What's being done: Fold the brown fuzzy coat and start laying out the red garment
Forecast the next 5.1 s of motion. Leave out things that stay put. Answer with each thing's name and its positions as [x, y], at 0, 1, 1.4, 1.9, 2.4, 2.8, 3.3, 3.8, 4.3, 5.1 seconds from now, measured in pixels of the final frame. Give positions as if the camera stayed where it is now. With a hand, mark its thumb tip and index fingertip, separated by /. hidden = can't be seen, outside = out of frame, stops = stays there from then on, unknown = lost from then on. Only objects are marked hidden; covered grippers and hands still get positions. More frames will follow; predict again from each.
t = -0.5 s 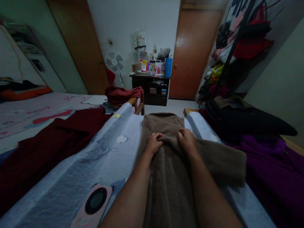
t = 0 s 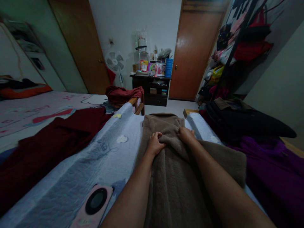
left hand: [163, 145]/[162, 136] [161, 146]/[162, 135] [160, 146]/[163, 135] [161, 146]/[165, 134] [161, 145]/[164, 134] [161, 145]/[164, 135] [161, 144]/[164, 133] [175, 142]/[177, 139] [175, 140]/[175, 139] [180, 145]/[184, 142]
right hand: [178, 134]/[179, 133] [178, 127]/[182, 126] [183, 129]/[185, 130] [190, 128]/[193, 125] [200, 138]/[199, 137] [209, 126]/[207, 126] [181, 149]/[179, 142] [187, 139]/[182, 138] [185, 142]/[187, 145] [192, 143]/[192, 146]

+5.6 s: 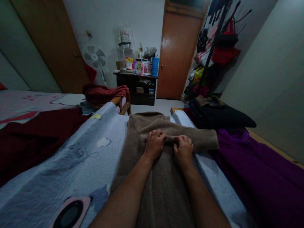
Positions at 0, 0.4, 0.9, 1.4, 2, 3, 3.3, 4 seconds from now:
left hand: [165, 139]/[167, 139] [166, 140]/[168, 141] [166, 141]/[167, 141] [166, 139]/[167, 141] [168, 141]/[169, 142] [169, 145]/[170, 147] stops
right hand: [176, 144]/[174, 140] [177, 147]/[175, 143] [177, 144]/[175, 142] [180, 146]/[178, 143] [178, 145]/[175, 143] [166, 135]/[168, 132] [166, 134]/[169, 132] [171, 131]/[172, 129]

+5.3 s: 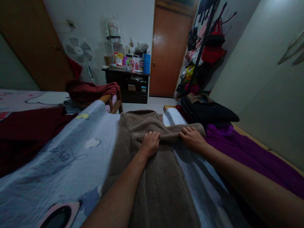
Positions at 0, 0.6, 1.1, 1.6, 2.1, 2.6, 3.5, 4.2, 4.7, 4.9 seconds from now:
brown fuzzy coat: [152, 161] [152, 161] [152, 161] [152, 160] [152, 160] [152, 160] [145, 158] [146, 156] stops
left hand: [159, 139]/[160, 138] [159, 139]/[161, 137] [159, 143]/[164, 141] [160, 145]/[164, 143] [160, 144]/[165, 143] [160, 146]/[164, 143] [129, 132]/[132, 127] [136, 135]/[138, 129] [139, 135]/[143, 128] [144, 129]/[146, 126]
right hand: [182, 138]/[181, 137] [187, 139]/[186, 139] [189, 144]/[189, 145] [182, 128]/[181, 127] [185, 123]/[186, 122] [169, 134]/[168, 129] [148, 128]/[148, 122] [147, 132]/[150, 126] [148, 133]/[149, 127] [148, 132]/[149, 128]

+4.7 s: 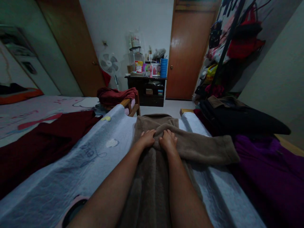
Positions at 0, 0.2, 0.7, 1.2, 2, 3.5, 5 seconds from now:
left hand: [153, 139]/[157, 132] [158, 134]/[160, 130] [160, 128]/[162, 125] [160, 125]/[160, 124] [156, 129]/[154, 125] [160, 131]/[159, 126] [155, 146]/[154, 139]

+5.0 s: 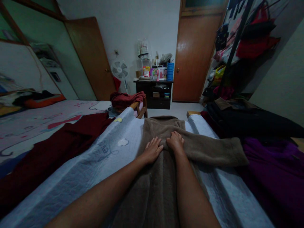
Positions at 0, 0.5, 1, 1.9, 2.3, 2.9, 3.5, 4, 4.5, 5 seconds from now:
brown fuzzy coat: [166, 163] [167, 164] [169, 165] [168, 161] [167, 162] [163, 162] [164, 169] [163, 168] [162, 174] [161, 178]
left hand: [162, 146]/[161, 140] [163, 148]/[161, 141] [163, 148]/[161, 141] [166, 135]/[167, 130] [162, 125]/[163, 126] [157, 130]/[155, 122] [158, 133]/[158, 125] [158, 133]/[158, 125] [156, 144]/[157, 134] [155, 165]/[156, 149]
right hand: [169, 139]/[171, 133] [170, 138]/[172, 133] [199, 137]/[202, 135] [202, 144]/[200, 144] [174, 177]/[167, 170] [144, 223]/[137, 205] outside/[144, 211] outside outside/[142, 227] outside/[143, 225]

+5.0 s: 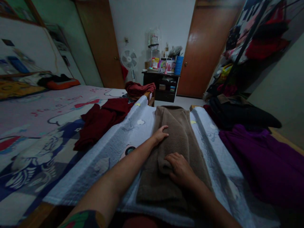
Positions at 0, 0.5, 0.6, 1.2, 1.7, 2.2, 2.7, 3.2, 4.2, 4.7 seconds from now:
left hand: [169, 136]/[169, 127] [168, 129]/[168, 123] [168, 126]/[168, 120] [168, 140]/[169, 130] [165, 148]/[168, 139] [165, 161]/[169, 149] [161, 165]/[166, 152] [172, 168]/[176, 167] [168, 119]/[165, 113] [169, 113]/[168, 114]
right hand: [172, 174]/[164, 161] [173, 172]/[166, 163] [174, 170]/[166, 164] [174, 170]/[166, 164] [170, 168]/[163, 164] [169, 162]/[167, 150] [178, 155]/[173, 148] [174, 147]/[172, 139] [176, 119]/[174, 120] [179, 127]/[175, 120]

